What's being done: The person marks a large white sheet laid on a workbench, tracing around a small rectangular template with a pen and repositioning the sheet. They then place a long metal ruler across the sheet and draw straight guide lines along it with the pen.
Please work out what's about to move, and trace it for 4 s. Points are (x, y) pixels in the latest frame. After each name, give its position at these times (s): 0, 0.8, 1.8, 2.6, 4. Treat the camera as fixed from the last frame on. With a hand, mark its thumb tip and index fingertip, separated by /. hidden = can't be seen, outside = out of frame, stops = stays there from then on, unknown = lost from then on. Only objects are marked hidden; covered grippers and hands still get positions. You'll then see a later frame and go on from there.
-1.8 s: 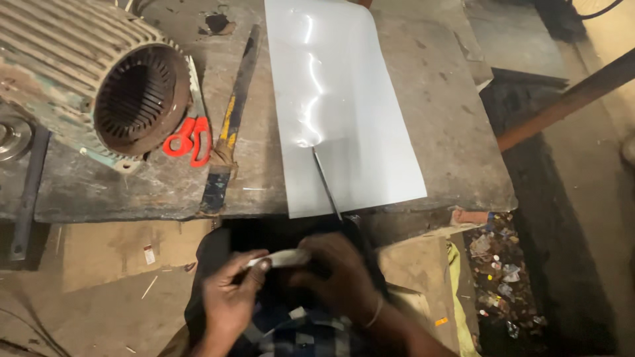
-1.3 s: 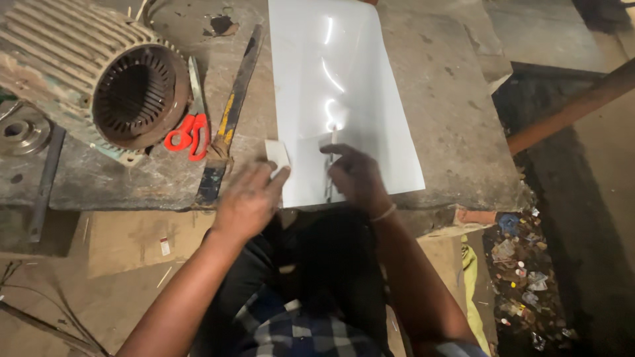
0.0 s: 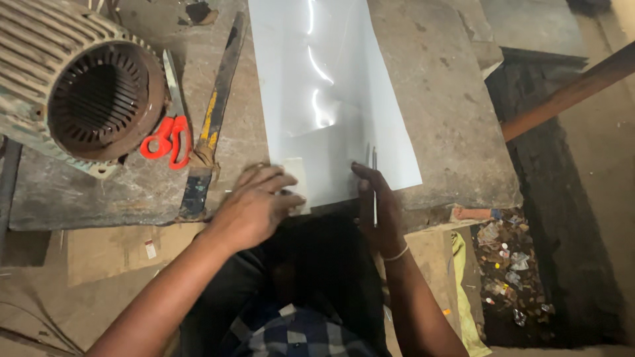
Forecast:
thin dark pen: (375, 186) (381, 183) (389, 187) (332, 174) (334, 180)
small white rectangular template: (296, 184) (284, 173) stops
left hand: (281, 202)/(294, 192) (275, 195)/(284, 189) stops
right hand: (364, 180)/(356, 164) (380, 175)/(371, 157) (371, 176)/(370, 161) (303, 189)/(306, 191) (301, 197)/(308, 193)

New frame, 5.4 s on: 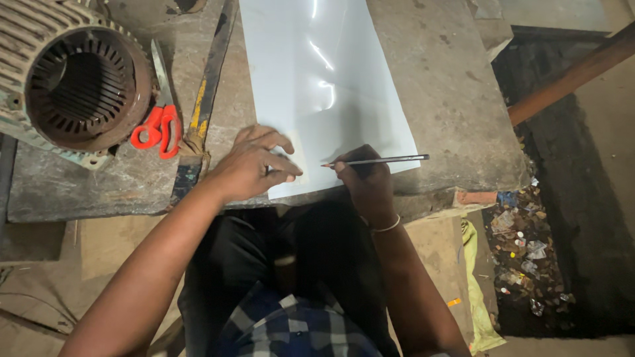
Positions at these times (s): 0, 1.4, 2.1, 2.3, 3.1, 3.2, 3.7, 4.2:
large glossy white sheet: (317, 71) (317, 71) (317, 71) (317, 71) (298, 67) stops
thin dark pen: (376, 161) (350, 164) (345, 167) (345, 169) (344, 183) (351, 180) (383, 174) (362, 160)
small white rectangular template: (295, 159) (295, 161) (293, 161) (293, 160) (274, 158) (282, 156) (292, 157) (293, 156)
left hand: (290, 181)/(297, 176) (282, 183)/(293, 177) (281, 184)/(290, 179) (283, 184)/(293, 179) (268, 176)/(277, 172) (275, 174)/(285, 171) (283, 172)/(292, 169) (283, 172)/(292, 168)
right hand: (339, 165)/(343, 164) (318, 178)/(324, 176) (312, 182)/(321, 180) (313, 183)/(322, 178) (339, 166)/(334, 163) (341, 165)/(335, 158) (367, 154)/(357, 139) (323, 161)/(324, 155)

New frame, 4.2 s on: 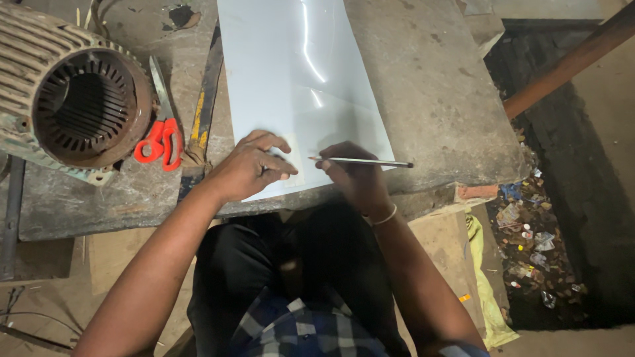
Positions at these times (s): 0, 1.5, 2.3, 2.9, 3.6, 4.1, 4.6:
thin dark pen: (361, 162) (337, 166) (375, 155) (373, 155) (363, 159) (361, 160) (356, 163)
small white rectangular template: (293, 162) (290, 162) (308, 161) stops
left hand: (284, 178)/(293, 173) (279, 180)/(289, 175) (299, 178)/(306, 175) stops
right hand: (322, 165)/(324, 158) (308, 181)/(311, 178) (339, 159)/(340, 157) (338, 162)/(339, 160) (331, 172)/(331, 168) (331, 175)/(330, 169) (328, 179)/(328, 175)

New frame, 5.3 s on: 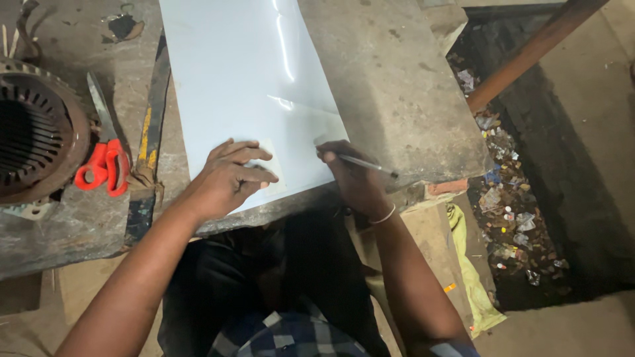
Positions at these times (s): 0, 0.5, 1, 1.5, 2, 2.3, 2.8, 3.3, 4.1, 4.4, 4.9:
thin dark pen: (359, 163) (358, 166) (362, 159) (343, 161) (341, 162) (341, 161) (367, 150) (365, 150) (358, 158) (358, 156) (391, 148)
small white rectangular template: (272, 167) (295, 161) (292, 161) (290, 163) (288, 163) (288, 162) (307, 157) stops
left hand: (266, 186)/(275, 181) (285, 180)/(294, 175) (284, 180)/(294, 175) (283, 180)/(292, 175) (282, 181)/(291, 177) (283, 181)/(292, 176) (299, 175)/(309, 170) stops
right hand: (327, 155)/(319, 151) (335, 153)/(323, 144) (328, 164)/(325, 154) (312, 178)/(312, 175) (312, 179)/(313, 175) (312, 178)/(314, 175) (333, 156)/(331, 155) (330, 157)/(329, 154) (329, 173)/(330, 170) (330, 174)/(330, 170) (353, 152)/(354, 153)

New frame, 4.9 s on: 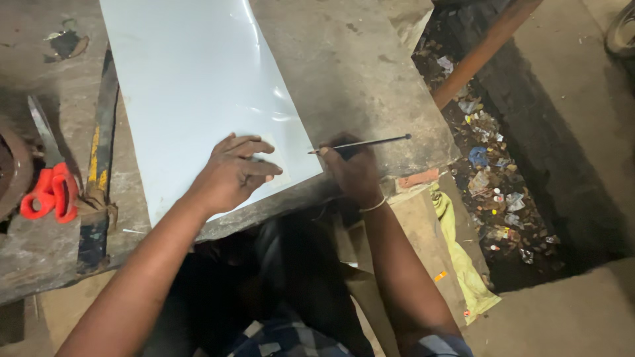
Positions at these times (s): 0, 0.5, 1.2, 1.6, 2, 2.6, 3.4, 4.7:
large glossy white sheet: (201, 85) (201, 85) (201, 85) (201, 85) (201, 85) (201, 85) (206, 90) (295, 154)
thin dark pen: (360, 144) (353, 148) (348, 149) (338, 149) (330, 150) (330, 149) (348, 145) (322, 182)
small white rectangular template: (273, 162) (286, 158) (283, 156) (282, 157) (279, 159) (279, 157) (278, 196) (174, 206)
left hand: (270, 179)/(280, 173) (278, 174)/(288, 168) (279, 174)/(288, 168) (275, 174)/(286, 169) (270, 174)/(283, 168) (269, 175)/(283, 169) (272, 217)/(284, 201) (160, 239)/(158, 221)
right hand: (323, 151)/(324, 152) (318, 156)/(318, 152) (314, 159)/(314, 155) (308, 165)/(309, 161) (305, 171)/(306, 163) (306, 171)/(307, 165) (330, 133)/(323, 125) (301, 184)/(311, 159)

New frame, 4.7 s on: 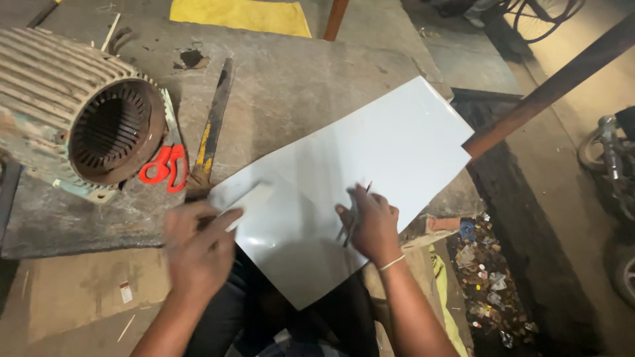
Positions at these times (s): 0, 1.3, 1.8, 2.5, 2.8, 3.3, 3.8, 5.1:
large glossy white sheet: (347, 183) (370, 214) (368, 222) (368, 222) (368, 222) (368, 222) (368, 222) (352, 219)
thin dark pen: (357, 214) (296, 221) (304, 212) (306, 215) (310, 211) (317, 165) (312, 166) (331, 199)
small white rectangular template: (248, 203) (261, 185) (265, 184) (267, 183) (266, 182) (250, 184) (250, 186) (237, 185)
left hand: (226, 230)/(235, 212) (274, 220)/(257, 193) (284, 219)/(266, 190) (289, 220)/(276, 190) (289, 212)/(281, 184) (273, 214)/(278, 184) (272, 216)/(274, 186) (263, 214)/(264, 185)
right hand: (339, 212)/(351, 192) (284, 219)/(281, 201) (292, 211)/(288, 193) (292, 211)/(292, 200) (297, 202)/(290, 182) (293, 175)/(294, 172) (292, 178)/(292, 177) (332, 191)/(325, 182)

